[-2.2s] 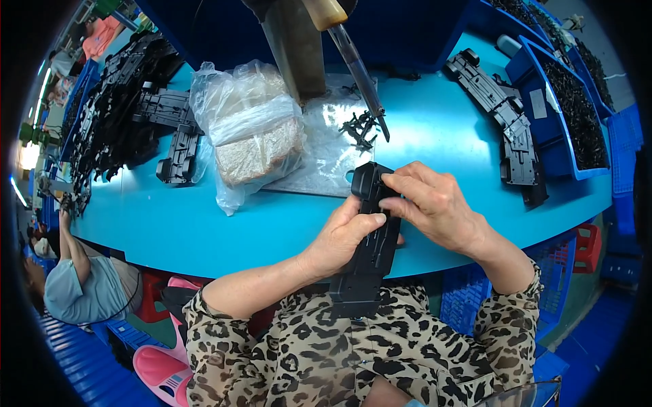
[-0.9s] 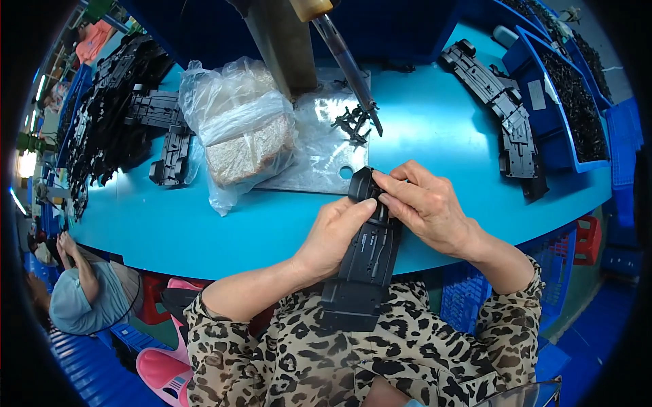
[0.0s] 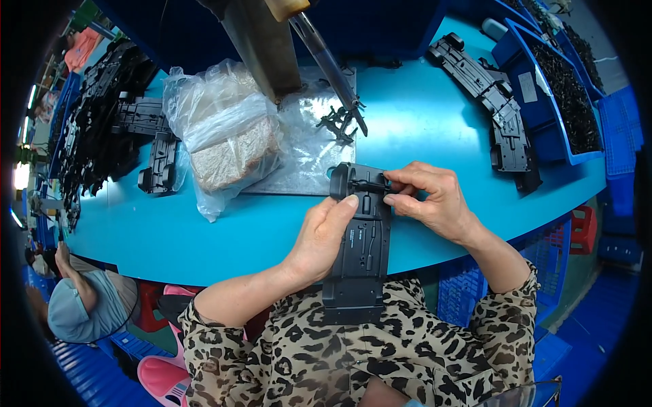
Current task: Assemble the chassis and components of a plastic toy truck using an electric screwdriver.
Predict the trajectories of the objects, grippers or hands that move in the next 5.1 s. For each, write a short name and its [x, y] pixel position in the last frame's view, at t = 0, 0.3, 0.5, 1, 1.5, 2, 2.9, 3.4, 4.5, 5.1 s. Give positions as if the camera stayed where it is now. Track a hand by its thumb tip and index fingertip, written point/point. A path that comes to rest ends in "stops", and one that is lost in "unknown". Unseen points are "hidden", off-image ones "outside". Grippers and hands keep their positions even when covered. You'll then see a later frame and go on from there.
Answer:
black plastic toy truck chassis: [359, 244] [360, 245] [357, 245] [358, 247] [358, 246] [365, 247] [403, 237] [399, 231] [374, 235] [373, 236]
left hand: [353, 201]/[370, 208] [350, 206]/[362, 211] [351, 205]/[364, 210] [354, 201]/[373, 212] [352, 201]/[360, 226] [371, 221]/[375, 202] [418, 257]/[394, 212] [362, 193]/[369, 181] [314, 164]/[334, 165] [310, 163]/[332, 165]
right hand: [395, 200]/[389, 176] [394, 201]/[389, 179] [394, 203]/[389, 180] [394, 203]/[390, 182] [396, 201]/[391, 186] [383, 206]/[382, 184] [421, 196]/[415, 177] [426, 173]/[408, 170] [397, 141]/[385, 150] [398, 144]/[378, 150]

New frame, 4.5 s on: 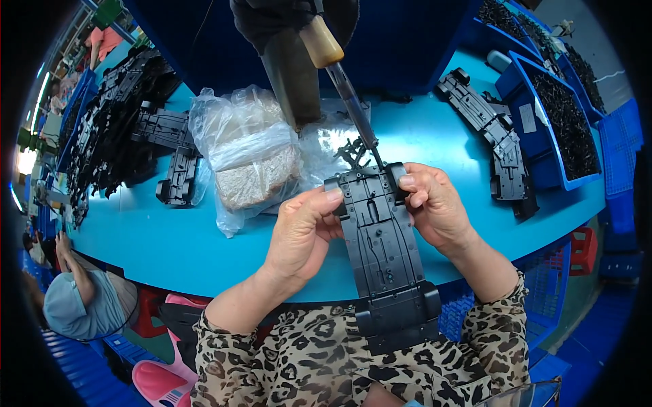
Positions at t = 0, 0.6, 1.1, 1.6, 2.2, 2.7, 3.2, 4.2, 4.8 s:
black plastic toy truck chassis: [384, 256] [383, 257] [384, 259] [385, 260] [382, 258] [383, 258] [384, 259] [379, 261] [374, 243]
left hand: [334, 192]/[351, 194] [331, 192]/[350, 193] [334, 194]/[352, 192] [334, 195]/[354, 195] [335, 193]/[353, 192] [333, 193]/[352, 191] [334, 195]/[353, 191] [334, 195]/[351, 196] [329, 169]/[344, 171]
right hand: [407, 174]/[396, 181] [408, 177]/[390, 182] [408, 180]/[390, 182] [411, 180]/[392, 184] [407, 178]/[389, 180] [408, 179]/[390, 181] [409, 182]/[390, 182] [405, 185]/[392, 188] [399, 165]/[402, 168]

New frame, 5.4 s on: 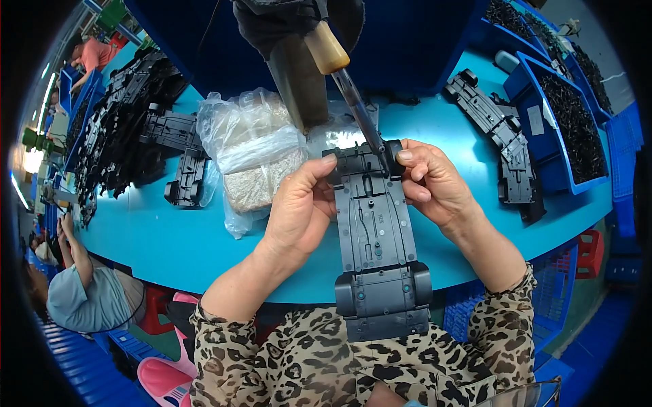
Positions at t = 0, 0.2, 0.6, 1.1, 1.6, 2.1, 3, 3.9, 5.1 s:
black plastic toy truck chassis: [375, 236] [377, 236] [379, 236] [381, 237] [377, 235] [376, 236] [384, 236] [385, 238] [408, 246]
left hand: [326, 158]/[343, 161] [327, 160]/[343, 160] [329, 159]/[346, 161] [331, 161]/[348, 163] [328, 158]/[346, 161] [329, 159]/[346, 162] [332, 160]/[349, 163] [330, 160]/[353, 167] [353, 187]/[375, 189]
right hand: [403, 154]/[403, 157] [403, 154]/[404, 159] [405, 153]/[403, 158] [407, 153]/[403, 157] [403, 152]/[401, 152] [404, 152]/[402, 157] [409, 151]/[400, 153] [410, 151]/[402, 155] [420, 170]/[419, 169]

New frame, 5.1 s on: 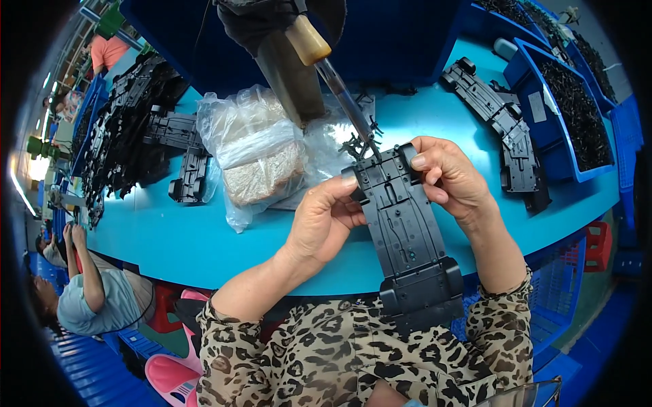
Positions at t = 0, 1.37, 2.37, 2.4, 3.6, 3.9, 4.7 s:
black plastic toy truck chassis: [405, 236] [427, 236] [429, 238] [429, 238] [423, 234] [422, 231] [417, 218]
left hand: [348, 178]/[371, 179] [371, 180]/[388, 184] [376, 183]/[392, 195] [377, 183]/[392, 196] [370, 181]/[386, 192] [364, 175]/[384, 187] [349, 143]/[373, 156]
right hand: [415, 159]/[415, 157] [440, 155]/[438, 156] [445, 160]/[437, 158] [445, 161]/[437, 158] [438, 158]/[434, 157] [433, 155]/[434, 157] [427, 132]/[435, 142]

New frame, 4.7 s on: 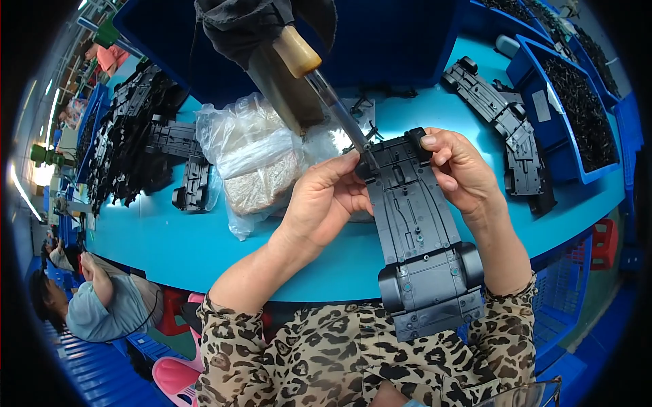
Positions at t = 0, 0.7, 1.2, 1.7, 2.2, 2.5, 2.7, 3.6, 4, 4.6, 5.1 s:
black plastic toy truck chassis: [418, 226] [421, 224] [421, 224] [422, 223] [425, 221] [424, 221] [425, 222] [427, 223] [422, 223] [407, 239] [328, 255]
left hand: [347, 151]/[372, 164] [348, 151]/[374, 159] [348, 150]/[374, 157] [350, 150]/[376, 157] [351, 148]/[377, 156] [351, 155]/[373, 156] [353, 156]/[377, 156] [352, 150]/[378, 160] [350, 155]/[373, 157] [347, 178]/[367, 188] [267, 211]/[280, 214]
right hand: [428, 137]/[435, 147] [430, 135]/[432, 140] [429, 133]/[434, 138] [430, 132]/[436, 141] [430, 130]/[440, 142] [431, 131]/[442, 142] [432, 131]/[444, 144] [434, 131]/[446, 143] [430, 132]/[442, 143] [415, 158]/[423, 165] [409, 171]/[390, 172]

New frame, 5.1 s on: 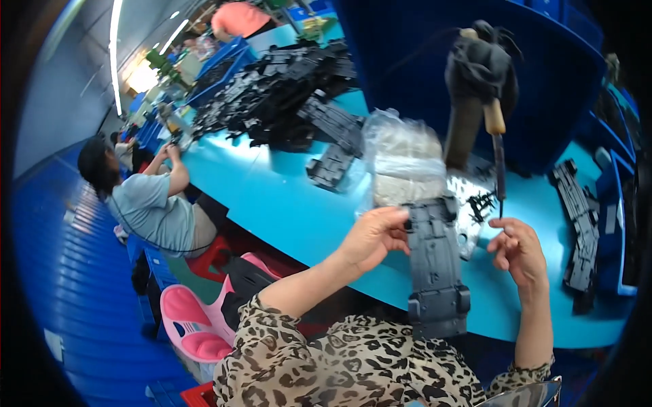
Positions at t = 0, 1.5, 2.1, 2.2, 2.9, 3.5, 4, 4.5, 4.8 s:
black plastic toy truck chassis: [436, 265] [340, 119] stops
black plastic toy truck chassis: [574, 201] [573, 202] [590, 246] [553, 266] [456, 270] [464, 281] stops
small black plastic axle piece: hidden hidden hidden hidden [519, 168] [517, 182] [523, 227] [507, 223] [522, 237]
small black plastic axle piece: hidden hidden hidden hidden [527, 173] [533, 201] [536, 222] [514, 208] [514, 208]
left hand: [403, 212]/[410, 219] [426, 214]/[438, 219] [473, 273]/[480, 273] [481, 292]/[490, 276] [445, 248]/[452, 240] [464, 253]/[467, 240] stops
right hand: [510, 228]/[495, 225] [568, 226]/[586, 202] [599, 306]/[569, 263] [573, 321]/[530, 289] [508, 258]/[503, 256] [523, 192]/[524, 184] [539, 239]/[533, 229] [513, 225]/[514, 220] [515, 239]/[517, 238]

